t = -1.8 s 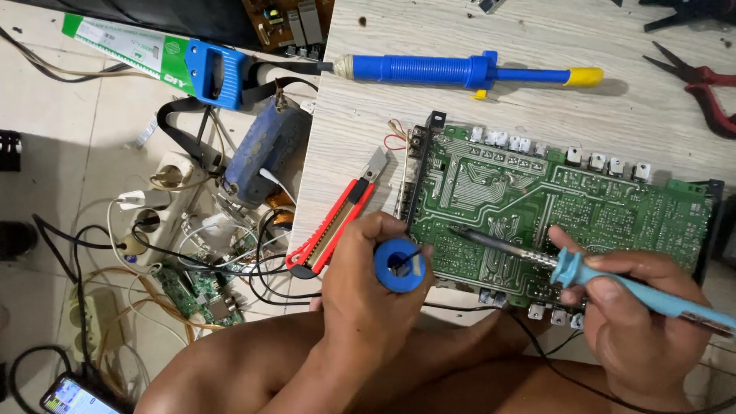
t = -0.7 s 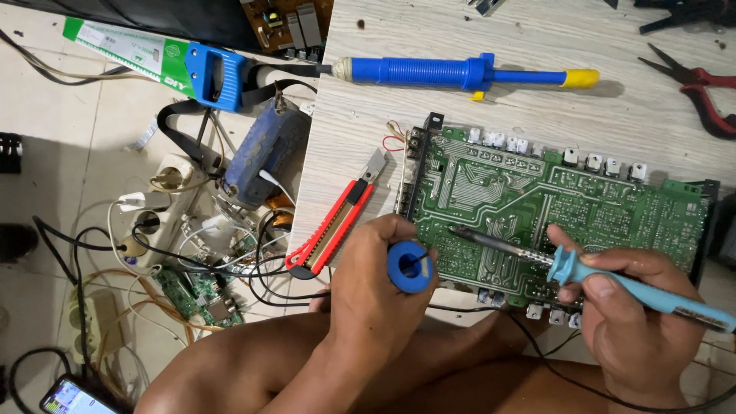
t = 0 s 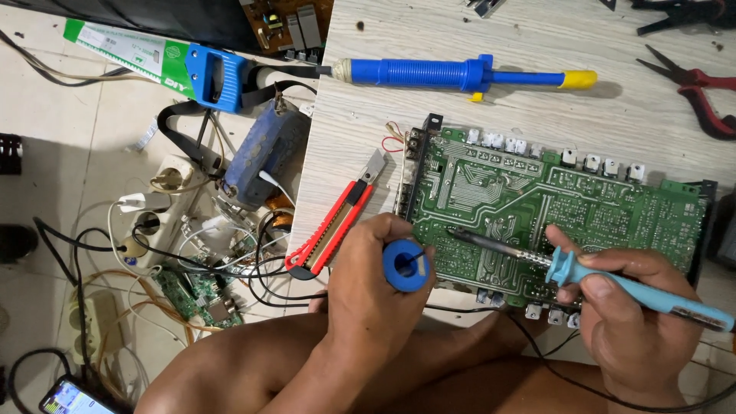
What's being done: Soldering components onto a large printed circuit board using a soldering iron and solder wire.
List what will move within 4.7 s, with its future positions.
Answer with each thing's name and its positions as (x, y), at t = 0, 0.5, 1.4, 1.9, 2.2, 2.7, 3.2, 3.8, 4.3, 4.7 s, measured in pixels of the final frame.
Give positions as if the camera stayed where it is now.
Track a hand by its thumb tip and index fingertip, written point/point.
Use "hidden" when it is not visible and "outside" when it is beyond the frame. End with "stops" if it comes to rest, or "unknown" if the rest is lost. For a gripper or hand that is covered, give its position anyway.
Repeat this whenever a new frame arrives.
light blue soldering iron: (565, 268) (567, 267) (567, 269) (599, 264) (593, 260) (584, 262) (580, 262) (580, 262) (589, 260) (586, 260)
blue solder wire spool: (406, 265) (411, 266) (404, 264) (400, 266) (424, 264) (432, 263) (433, 262) (438, 262) (425, 258) (412, 260)
left hand: (431, 255)/(404, 231) (435, 258)/(407, 233) (428, 253)/(400, 227) (429, 262)/(397, 225) (440, 261)/(420, 226) (443, 254)/(426, 223) (441, 253)/(430, 227) (438, 246)/(435, 223) (441, 251)/(420, 219) (436, 253)/(408, 216)
right hand: (598, 272)/(591, 271) (598, 272)/(593, 268) (599, 272)/(590, 269) (633, 268)/(618, 267) (624, 264)/(614, 260) (618, 266)/(610, 261) (612, 265)/(605, 260) (614, 265)/(604, 261) (621, 262)/(611, 258) (619, 263)/(608, 255)

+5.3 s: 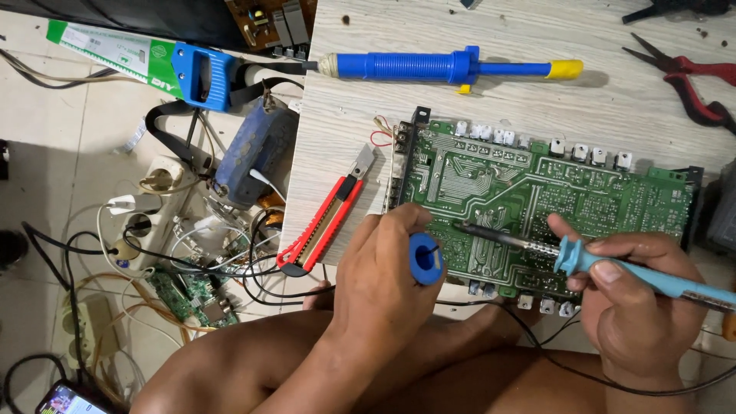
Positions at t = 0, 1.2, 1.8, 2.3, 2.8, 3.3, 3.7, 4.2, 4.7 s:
light blue soldering iron: (572, 256) (604, 268) (568, 253) (566, 254) (574, 250) (565, 254) (579, 254) (587, 253) outside
blue solder wire spool: (424, 259) (371, 245) (421, 244) (426, 247) (424, 244) (427, 248) (427, 247) (423, 242) (391, 233)
left hand: (431, 248)/(420, 217) (408, 242)/(365, 206) (432, 254)/(415, 203) (430, 247)/(420, 202) (434, 252)/(417, 200) (432, 247)/(422, 210) (432, 249)/(422, 202) (428, 254)/(418, 204) (427, 229)/(388, 198)
right hand: (605, 258)/(599, 256) (635, 283)/(623, 272) (600, 256)/(591, 252) (598, 255)/(592, 255) (605, 257)/(595, 249) (596, 255)/(591, 254) (611, 256)/(600, 256) (625, 257)/(609, 257) outside

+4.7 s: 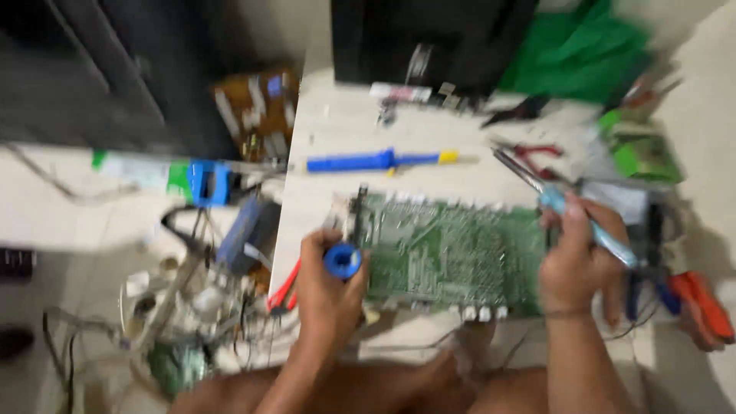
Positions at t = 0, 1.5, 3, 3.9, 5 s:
light blue soldering iron: (554, 201) (499, 269) (484, 286) (477, 296) (477, 298)
blue solder wire spool: (342, 261) (378, 284) (403, 325) (421, 334) (388, 333)
left hand: (364, 256)/(338, 238) (373, 280)/(404, 243) (404, 331)/(399, 274) (422, 339)/(417, 297) (398, 347)/(401, 309)
right hand: (574, 204)/(570, 206) (521, 279)/(516, 264) (459, 323)/(478, 322) (445, 342)/(477, 333) (473, 343)/(462, 333)

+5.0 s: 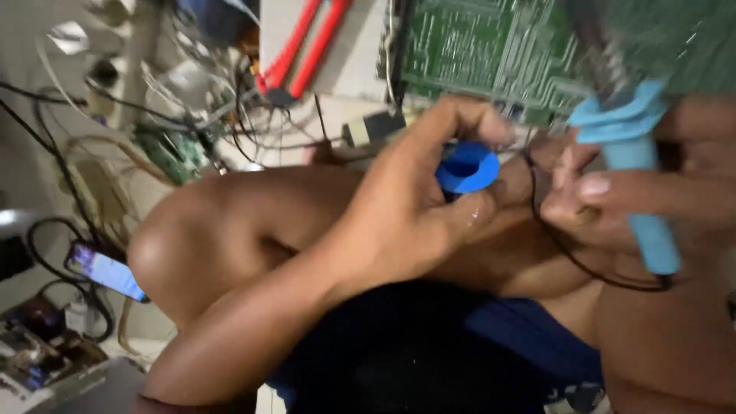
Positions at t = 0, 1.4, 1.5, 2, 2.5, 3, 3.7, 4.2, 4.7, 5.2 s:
light blue soldering iron: (621, 124) outside (683, 66) (618, 66) (606, 76) (631, 61) (640, 71) (633, 73) (631, 80) (643, 75)
blue solder wire spool: (466, 173) (376, 94) (380, 95) (376, 100) (376, 100) (375, 99) (390, 103) (401, 102) stops
left hand: (480, 198)/(500, 134) (411, 71)/(394, 69) (414, 71)/(400, 70) (409, 80)/(397, 73) (407, 77)/(396, 71) (405, 75)/(397, 70) (417, 78)/(409, 73) stops
right hand: (583, 192)/(565, 174) (729, 141)/outside (720, 89)/(729, 56) (659, 67)/(650, 62) (646, 75)/(638, 74) (678, 63)/(664, 59) (681, 69)/(677, 64) (678, 69)/(671, 66) (676, 74)/(672, 68) (681, 75)/(677, 67)

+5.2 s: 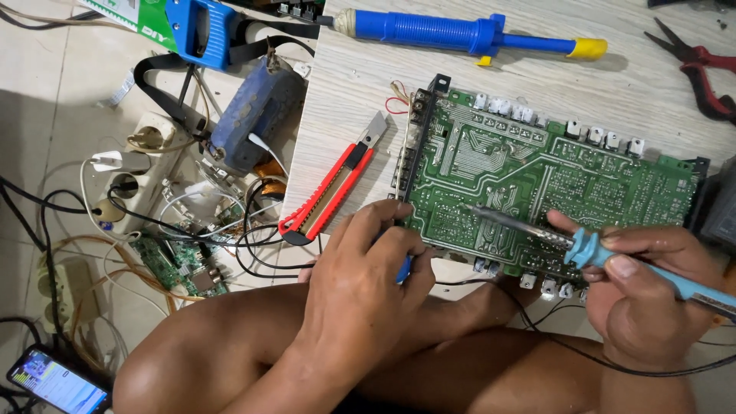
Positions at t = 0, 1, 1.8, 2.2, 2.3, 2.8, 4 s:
light blue soldering iron: (587, 250) (573, 257) stops
right hand: (614, 256)/(610, 247) (605, 260)/(599, 259) (608, 259)/(600, 260) (605, 259)/(598, 257) (604, 259)/(598, 257) (608, 261)/(604, 260) (602, 260)/(599, 258)

